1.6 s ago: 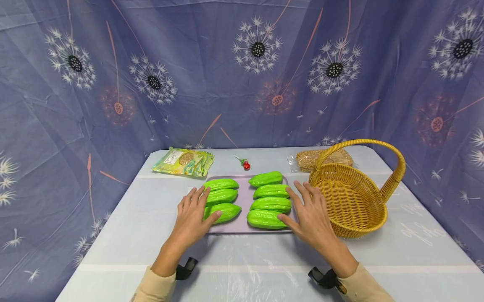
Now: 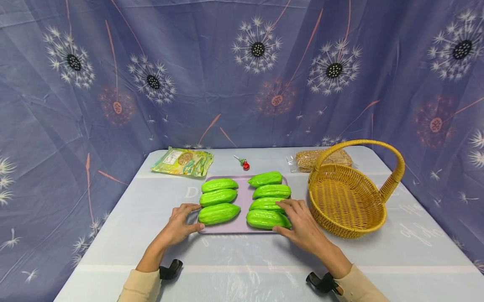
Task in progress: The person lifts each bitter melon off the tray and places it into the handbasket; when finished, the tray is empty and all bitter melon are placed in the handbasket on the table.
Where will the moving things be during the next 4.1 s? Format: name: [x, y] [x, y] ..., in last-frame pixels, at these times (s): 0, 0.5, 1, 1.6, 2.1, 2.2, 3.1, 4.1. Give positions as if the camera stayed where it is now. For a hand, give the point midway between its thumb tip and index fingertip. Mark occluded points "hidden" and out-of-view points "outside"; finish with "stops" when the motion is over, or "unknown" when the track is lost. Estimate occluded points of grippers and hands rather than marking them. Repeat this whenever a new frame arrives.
green bitter melon: [267, 219] [267, 219] [266, 219] [266, 219] [269, 217] [270, 216] [300, 200] [338, 184]
right hand: [276, 218] [274, 220] [273, 220] [272, 221] [276, 219] [277, 218] [309, 203] [349, 185]

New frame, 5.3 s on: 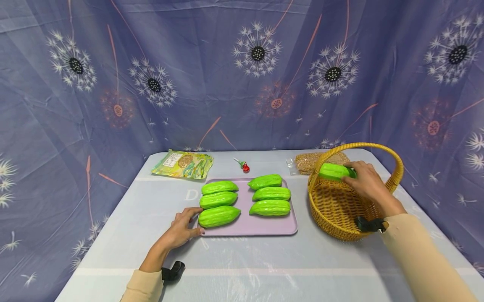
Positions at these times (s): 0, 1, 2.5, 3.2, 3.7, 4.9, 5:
green bitter melon: [337, 172] [336, 181] stops
right hand: [345, 171] [346, 180] [344, 181] [342, 171] [335, 174] [299, 202] [296, 203]

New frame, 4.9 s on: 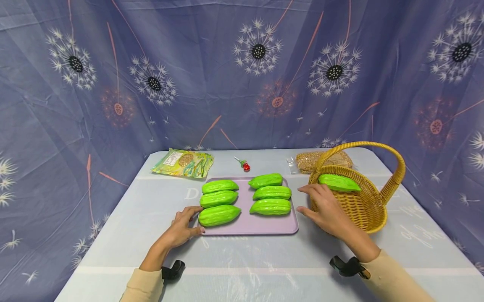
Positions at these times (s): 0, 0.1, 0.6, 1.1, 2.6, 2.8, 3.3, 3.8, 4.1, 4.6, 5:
green bitter melon: [271, 206] [271, 206] [271, 206] [271, 206] [266, 213] [266, 213] [277, 204] [307, 195] [320, 193] [339, 189] [341, 186]
right hand: [300, 201] [297, 202] [284, 204] [279, 206] [271, 213] [272, 213] [285, 206] [317, 198] [332, 196] [351, 192] [354, 187]

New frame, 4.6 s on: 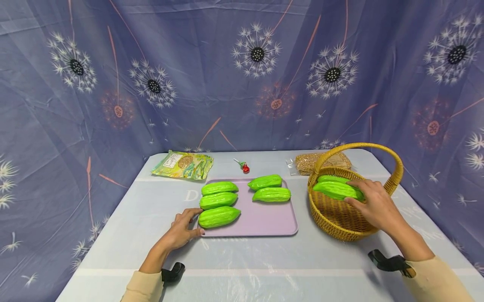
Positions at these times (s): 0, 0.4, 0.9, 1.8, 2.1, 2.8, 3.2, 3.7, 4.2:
right hand: [349, 193] [352, 188] [348, 184] [342, 195] [341, 196] [340, 195] [340, 195] [339, 194] [338, 186]

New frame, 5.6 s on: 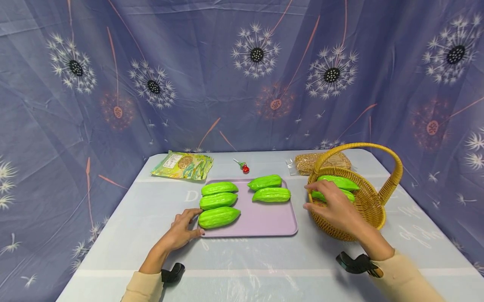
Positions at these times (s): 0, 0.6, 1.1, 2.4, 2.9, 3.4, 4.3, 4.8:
green bitter melon: [271, 195] [271, 195] [271, 195] [269, 197] [267, 200] [268, 197] [292, 192] [317, 194]
right hand: [307, 198] [283, 203] [278, 198] [275, 198] [276, 199] [277, 198] [305, 195] [332, 196]

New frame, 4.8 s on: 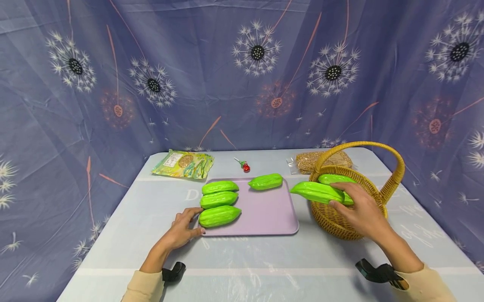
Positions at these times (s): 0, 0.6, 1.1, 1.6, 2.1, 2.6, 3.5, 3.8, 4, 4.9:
green bitter melon: [318, 193] [337, 195] [338, 200] [337, 201] [338, 204] [337, 206] [341, 207] stops
right hand: [333, 195] [353, 199] [353, 203] [351, 202] [351, 205] [348, 207] [351, 208] [352, 208] [351, 208] [346, 206]

